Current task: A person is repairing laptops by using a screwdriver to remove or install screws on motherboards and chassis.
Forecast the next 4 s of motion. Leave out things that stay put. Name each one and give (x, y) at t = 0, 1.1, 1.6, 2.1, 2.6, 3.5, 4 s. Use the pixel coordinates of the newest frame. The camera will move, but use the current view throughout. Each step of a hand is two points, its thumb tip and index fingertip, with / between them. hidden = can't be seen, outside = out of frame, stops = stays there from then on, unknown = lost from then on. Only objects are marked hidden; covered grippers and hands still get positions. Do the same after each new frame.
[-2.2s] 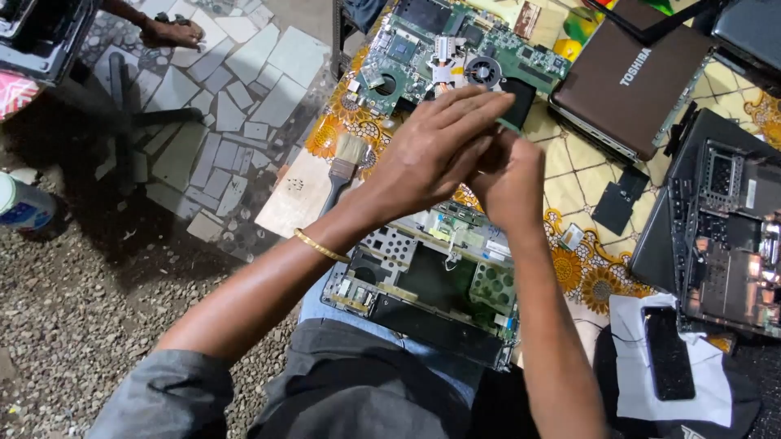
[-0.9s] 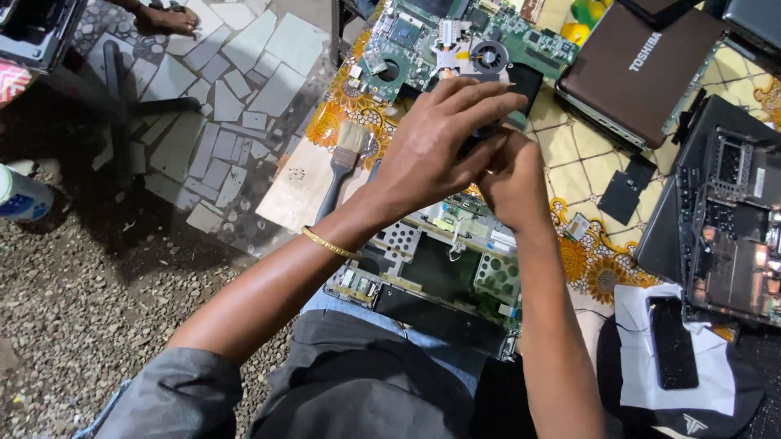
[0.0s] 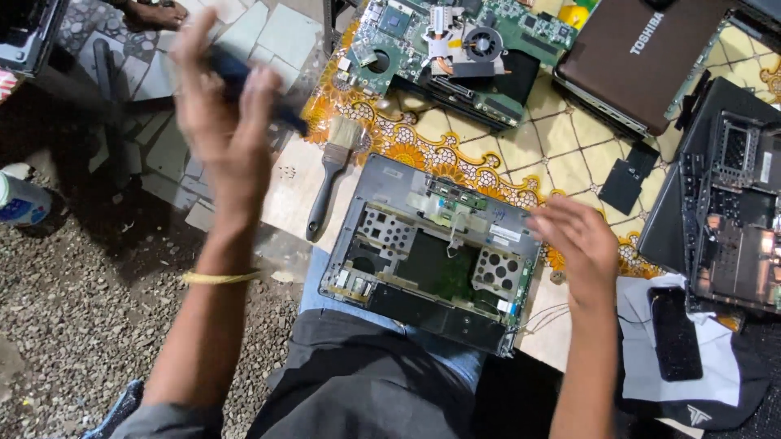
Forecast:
blue-handled screwdriver: (259, 98) (275, 262) (275, 260) (272, 262) (317, 237) (389, 259) (387, 251)
left hand: (257, 60)/(220, 19) (286, 218)/(281, 199) (287, 216)/(280, 197) (282, 217)/(276, 198) (302, 196)/(286, 182) (407, 260)/(366, 214) (408, 248)/(365, 199)
right hand: (538, 220)/(547, 200) (556, 281)/(566, 270) (557, 280)/(562, 272) (567, 277)/(566, 274) (572, 289)/(561, 291) (521, 288)/(503, 290) (519, 285)/(507, 282)

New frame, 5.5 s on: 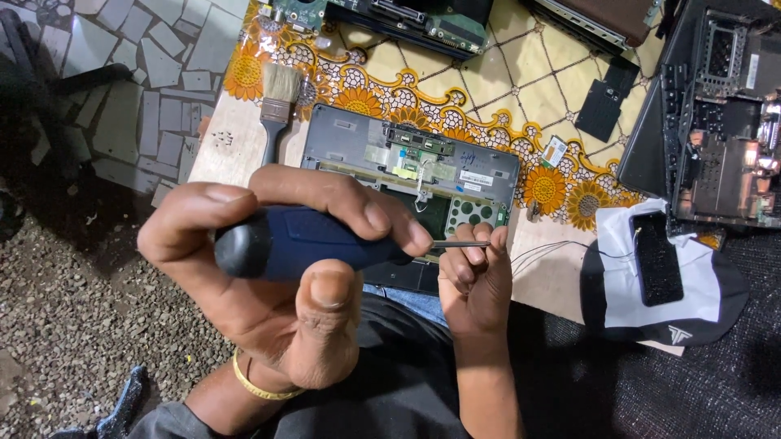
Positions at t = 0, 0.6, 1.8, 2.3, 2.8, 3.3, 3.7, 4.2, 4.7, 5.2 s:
blue-handled screwdriver: (336, 243) (352, 248) (479, 73) (481, 73) stops
left hand: (327, 261)/(244, 210) (368, 269)/(274, 235) (526, 69)/(522, 18) (528, 68)/(524, 20) (528, 69)/(524, 22) (529, 72)/(525, 23) (531, 71)/(527, 21) (537, 70)/(534, 16) stops
right hand: (499, 234)/(483, 246) (494, 220)/(473, 234) (462, 151)/(474, 144) (463, 154)/(474, 145) (462, 153)/(477, 143) (461, 153)/(475, 146) (466, 155)/(475, 144) (457, 156)/(467, 155) stops

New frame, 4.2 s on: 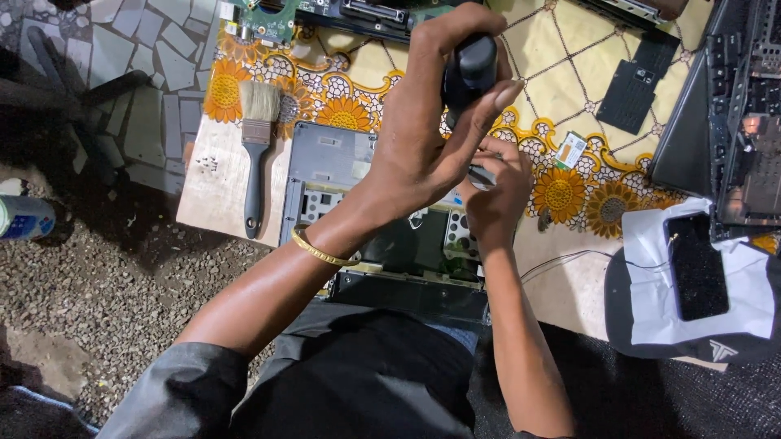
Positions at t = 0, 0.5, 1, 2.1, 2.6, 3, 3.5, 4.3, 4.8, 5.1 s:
blue-handled screwdriver: (469, 73) (465, 72) (465, 75) (455, 70) (456, 69) (462, 70) (457, 103) (435, 88) (432, 80) (430, 79)
left hand: (508, 94)/(493, 34) (509, 94)/(488, 35) (508, 94)/(492, 36) (496, 86)/(480, 31) (495, 84)/(477, 32) (500, 85)/(483, 31) (492, 127)/(479, 71) (465, 94)/(430, 39) (468, 90)/(428, 27) (467, 89)/(428, 29)
right hand: (455, 162)/(466, 160) (454, 159)/(464, 161) (456, 158)/(464, 160) (454, 162)/(460, 155) (454, 160)/(461, 157) (457, 160)/(463, 156) (452, 164)/(456, 155) (466, 162)/(471, 154) (474, 165)/(476, 157) (476, 164)/(478, 157)

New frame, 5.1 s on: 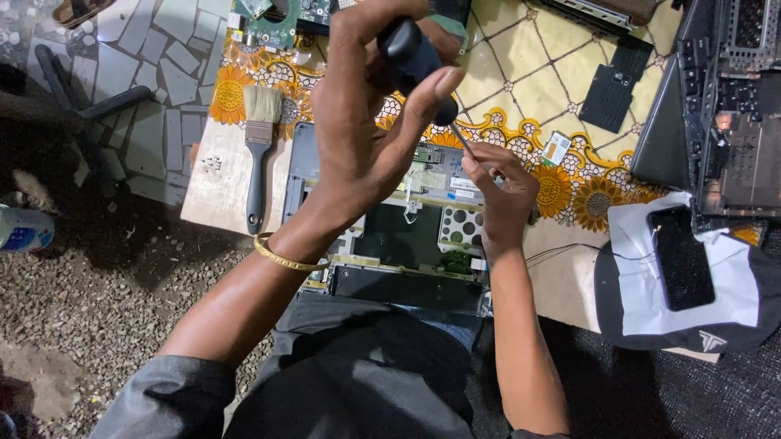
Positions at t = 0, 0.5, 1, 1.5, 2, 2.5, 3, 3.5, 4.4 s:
blue-handled screwdriver: (422, 76) (447, 95) (442, 91) (442, 93) (453, 94) (458, 94) (446, 92) (448, 94) (456, 98)
left hand: (453, 73)/(418, 18) (490, 116)/(458, 53) (482, 108)/(457, 45) (481, 109)/(458, 50) (496, 114)/(467, 55) (500, 115)/(473, 55) (485, 108)/(460, 55) (483, 109)/(462, 58) (490, 116)/(471, 66)
right hand: (468, 160)/(470, 154) (459, 161)/(464, 149) (454, 161)/(456, 152) (454, 163)/(458, 153) (453, 167)/(459, 161) (453, 170)/(457, 160) (449, 159)/(455, 155) stops

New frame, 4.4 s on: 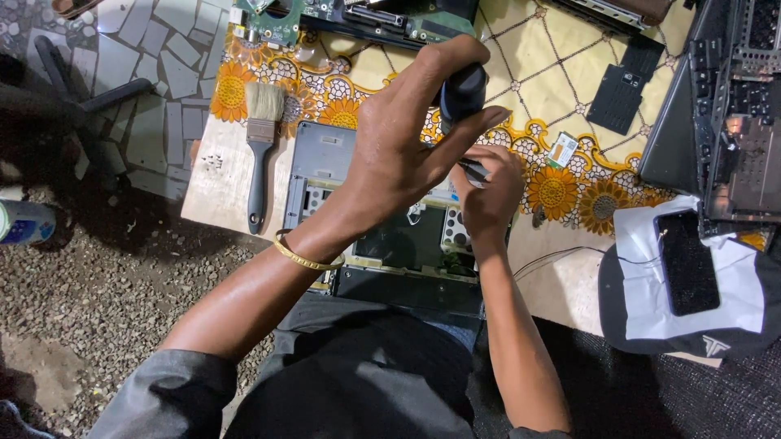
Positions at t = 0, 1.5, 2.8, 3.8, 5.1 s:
blue-handled screwdriver: (463, 98) (470, 107) (465, 103) (458, 95) (436, 76)
left hand: (499, 118)/(481, 67) (509, 130)/(494, 74) (505, 125)/(487, 69) (493, 123)/(467, 57) (472, 95)/(436, 34)
right hand: (456, 162)/(460, 154) (456, 165)/(460, 171) (453, 163)/(458, 166) (457, 165)/(456, 161) (447, 160)/(451, 158)

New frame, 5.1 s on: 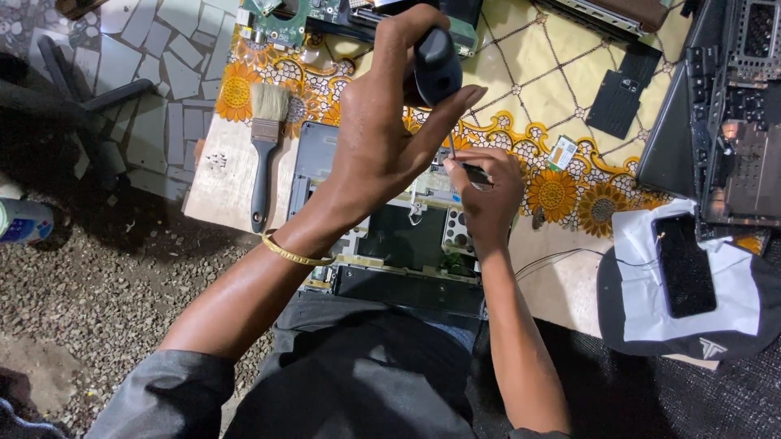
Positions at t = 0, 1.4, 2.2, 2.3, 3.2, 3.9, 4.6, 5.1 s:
blue-handled screwdriver: (439, 78) (443, 81) (440, 82) (440, 80) (437, 80) (439, 83) (284, 86) (341, 347)
left hand: (475, 96)/(442, 36) (481, 102)/(447, 37) (479, 103)/(447, 45) (477, 101)/(445, 40) (476, 102)/(441, 41) (479, 106)/(446, 42) (310, 68)/(212, 18) outside/(278, 369)
right hand: (449, 162)/(453, 160) (449, 161)/(459, 161) (447, 163)/(455, 160) (448, 162)/(455, 160) (449, 162)/(460, 161) (449, 162)/(459, 160) (501, 156)/(485, 150) (538, 219)/(501, 215)

